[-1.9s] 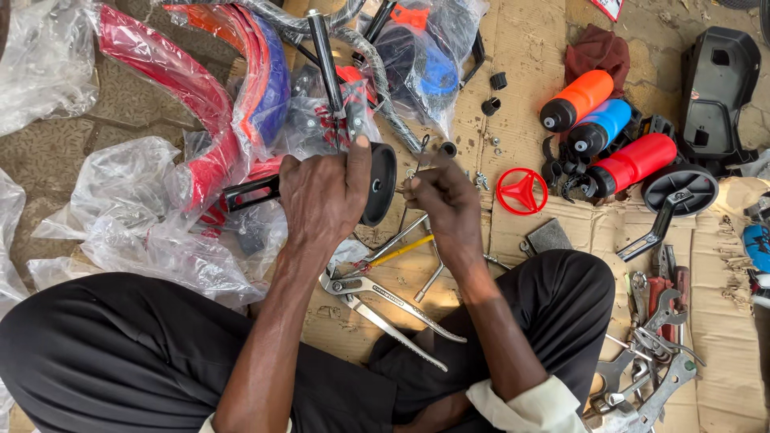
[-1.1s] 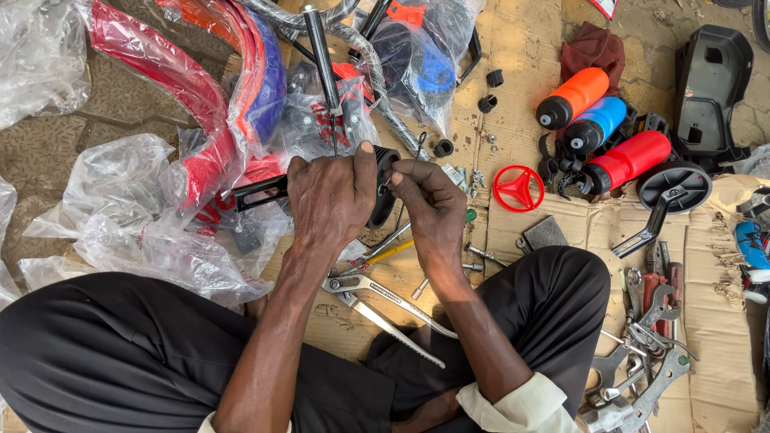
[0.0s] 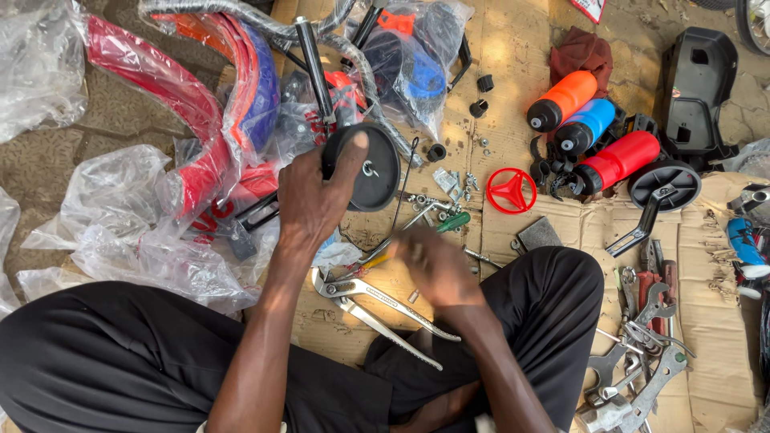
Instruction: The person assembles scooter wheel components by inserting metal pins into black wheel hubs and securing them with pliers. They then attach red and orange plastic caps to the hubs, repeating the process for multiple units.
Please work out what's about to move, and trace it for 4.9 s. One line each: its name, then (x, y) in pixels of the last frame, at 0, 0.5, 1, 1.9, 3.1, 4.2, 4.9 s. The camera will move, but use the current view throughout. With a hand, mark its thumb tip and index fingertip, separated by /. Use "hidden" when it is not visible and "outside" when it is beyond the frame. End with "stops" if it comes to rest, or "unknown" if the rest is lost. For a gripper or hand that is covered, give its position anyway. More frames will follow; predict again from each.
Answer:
black training wheel with bracket: (362, 167) (340, 127) (352, 124) (362, 130) (368, 133) (366, 146) (382, 163)
silver slip-joint pliers: (374, 307) (383, 302) (425, 220) (416, 221) (415, 225) (422, 245) (422, 255)
small metal pin: (369, 170) (351, 130) (362, 134) (373, 141) (378, 144) (372, 150) (392, 171)
left hand: (360, 143)/(350, 171) (338, 138)/(334, 132) (353, 150)/(336, 125) (363, 157)/(351, 136) (364, 162)/(355, 135) (360, 148)/(365, 137) (383, 169)/(376, 165)
right hand: (399, 256)/(403, 221) (404, 336)/(405, 293) (422, 254)/(409, 251) (415, 254)/(405, 230) (410, 254)/(394, 240) (414, 295)/(393, 286) (425, 291)/(400, 271)

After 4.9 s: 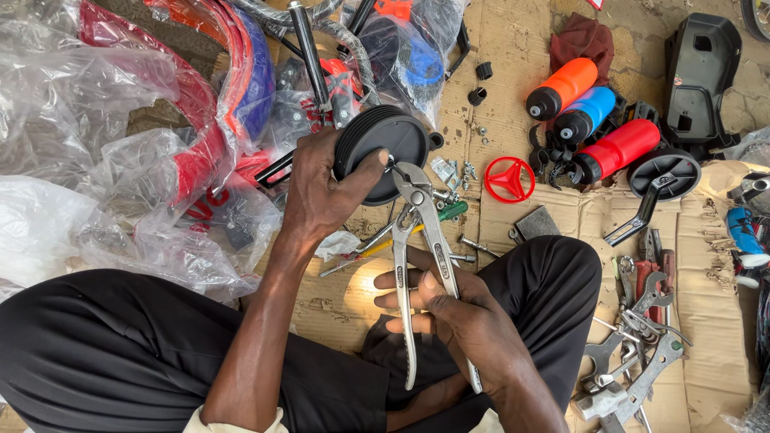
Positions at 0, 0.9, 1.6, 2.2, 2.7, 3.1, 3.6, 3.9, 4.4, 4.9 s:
black training wheel with bracket: (381, 154) (374, 197) (384, 158) (385, 174) (387, 176) (368, 152) (345, 155) (351, 156) (356, 158) (275, 118)
silver slip-joint pliers: (421, 247) (475, 276) (414, 259) (404, 258) (403, 257) (413, 246) (353, 249) (353, 247) (370, 251) (375, 292)
small metal pin: (391, 161) (377, 198) (387, 165) (386, 183) (377, 170) (370, 160) (349, 162) (356, 163) (359, 164) (279, 122)
left hand: (383, 160)/(375, 155) (377, 160)/(345, 199) (360, 146)/(362, 162) (339, 142)/(349, 172) (356, 150)/(362, 177) (323, 125)/(349, 138) (302, 141)/(338, 116) (309, 147)/(343, 117) (324, 150)/(346, 119) (185, 105)/(244, 82)
right hand: (425, 283)/(399, 263) (454, 307)/(447, 283) (439, 286)/(389, 250) (420, 273)/(382, 250) (402, 281)/(385, 261) (403, 266)/(400, 258) (389, 256)/(335, 243) (385, 241)/(335, 234) (375, 248)/(340, 245) (396, 285)/(403, 266)

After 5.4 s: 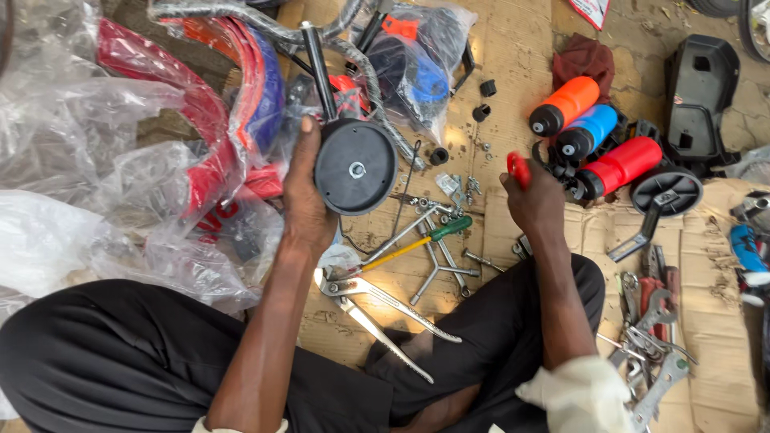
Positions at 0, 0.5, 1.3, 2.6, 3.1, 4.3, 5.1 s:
black training wheel with bracket: (356, 167) (362, 166) (376, 168) (389, 170) (388, 170) stops
red three-spoke hub cap: (517, 170) (346, 177) (351, 188) (382, 191) (380, 190) (383, 190) (391, 191)
left hand: (304, 126)/(344, 125) (302, 131)/(358, 141) (308, 136)/(352, 152) (409, 199)/(378, 143) (406, 189)/(376, 141) (417, 194)/(387, 147) (411, 198)/(391, 147)
right hand: (502, 176)/(519, 166) (352, 198)/(385, 147) (356, 176)/(375, 163) (405, 177)/(406, 166) (410, 169)/(403, 155) (408, 185)/(402, 169) (434, 197)/(434, 178)

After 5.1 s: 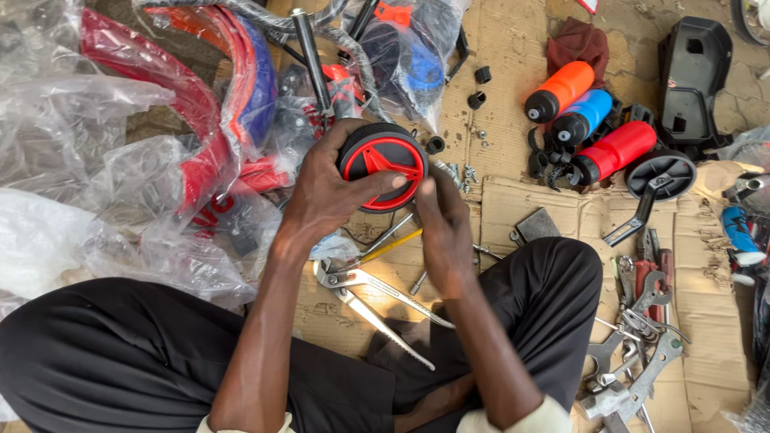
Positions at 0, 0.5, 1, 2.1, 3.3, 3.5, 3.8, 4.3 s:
black training wheel with bracket: (383, 167) (373, 172) (362, 149) (709, 211) stops
red three-spoke hub cap: (383, 172) (372, 179) (359, 148) (716, 208) stops
black training wheel with bracket: (659, 176) (659, 176) (659, 176) (642, 176) (626, 172) stops
orange water bottle: (559, 91) (559, 91) (559, 91) (559, 91) (683, 77) (652, 106) (654, 129) (654, 129)
left hand: (404, 183)/(382, 132) (416, 181)/(384, 145) (345, 129)/(377, 113) (350, 132)/(370, 158) (356, 136)/(367, 147) (352, 137)/(362, 147) stops
right hand: (427, 182)/(426, 165) (402, 173)/(399, 157) (414, 201)/(404, 198) (643, 187)/(657, 178) (642, 109)/(683, 91) (619, 122)/(659, 111) (603, 91)/(631, 83) (458, 35)/(451, 36)

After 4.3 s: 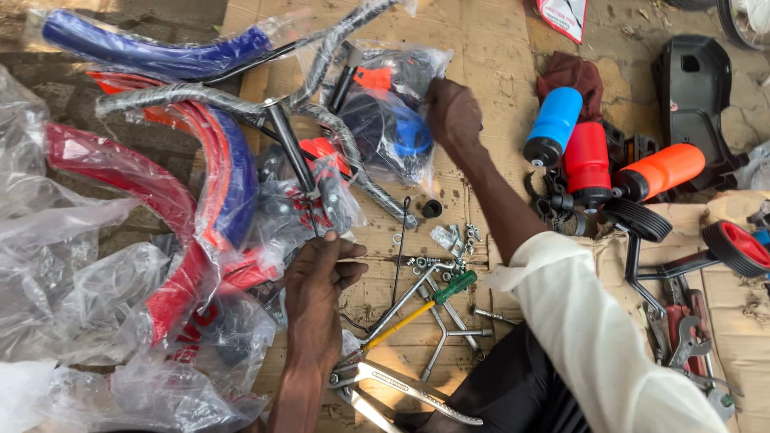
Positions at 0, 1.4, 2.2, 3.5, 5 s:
clear plastic bag with yellow print: (397, 102) (380, 261) (363, 274) (387, 266) (451, 256)
left hand: (331, 238)/(345, 248) (349, 260)/(345, 270) (373, 264)/(373, 269) (308, 271)/(311, 220) (368, 260)/(366, 245)
right hand: (436, 97)/(428, 98) (415, 191)/(417, 187) (380, 275)/(380, 269) (481, 272)/(469, 258) (506, 229)/(515, 224)

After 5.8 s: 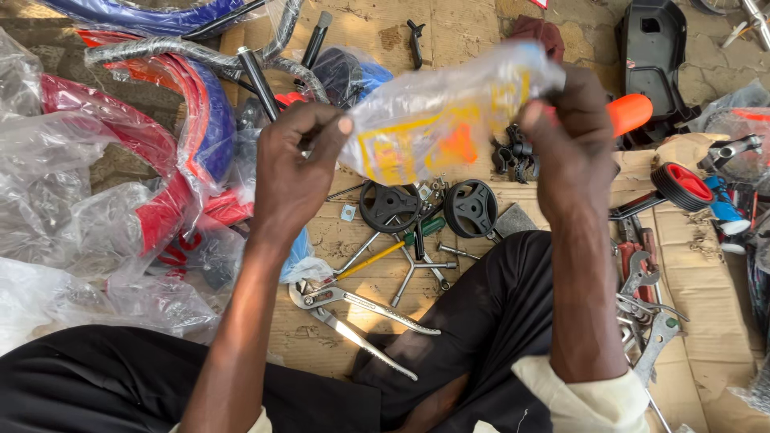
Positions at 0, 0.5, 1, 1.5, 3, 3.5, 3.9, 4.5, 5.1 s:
clear plastic bag with yellow print: (443, 118) (226, 296) (216, 316) (205, 338) stops
black spoked wheel: (470, 208) (470, 208) (470, 208) (459, 205) (426, 207) (396, 218) (375, 221) (288, 188) (298, 200)
black wheel bracket with axle: hidden hidden hidden hidden (377, 214) (368, 220) (346, 222) (294, 247) (238, 274)
small clear hardware packet: hidden (418, 174) (418, 174) (418, 174) hidden hidden hidden (423, 183) (407, 195)
left hand: (350, 123)/(346, 129) (224, 197)/(225, 187) (304, 182)/(310, 181) (310, 189)/(312, 192) (368, 235)/(374, 198) (365, 242)/(363, 211) (353, 224)/(377, 224) (295, 208)/(286, 181) (330, 209)/(292, 166)
right hand: (511, 110)/(532, 75) (252, 292)/(238, 287) (271, 336)/(237, 316) (452, 221)/(468, 157) (456, 218)/(433, 178) (422, 234)/(418, 181) (379, 273)/(387, 188) (425, 188)/(420, 174) (417, 190)/(418, 192)

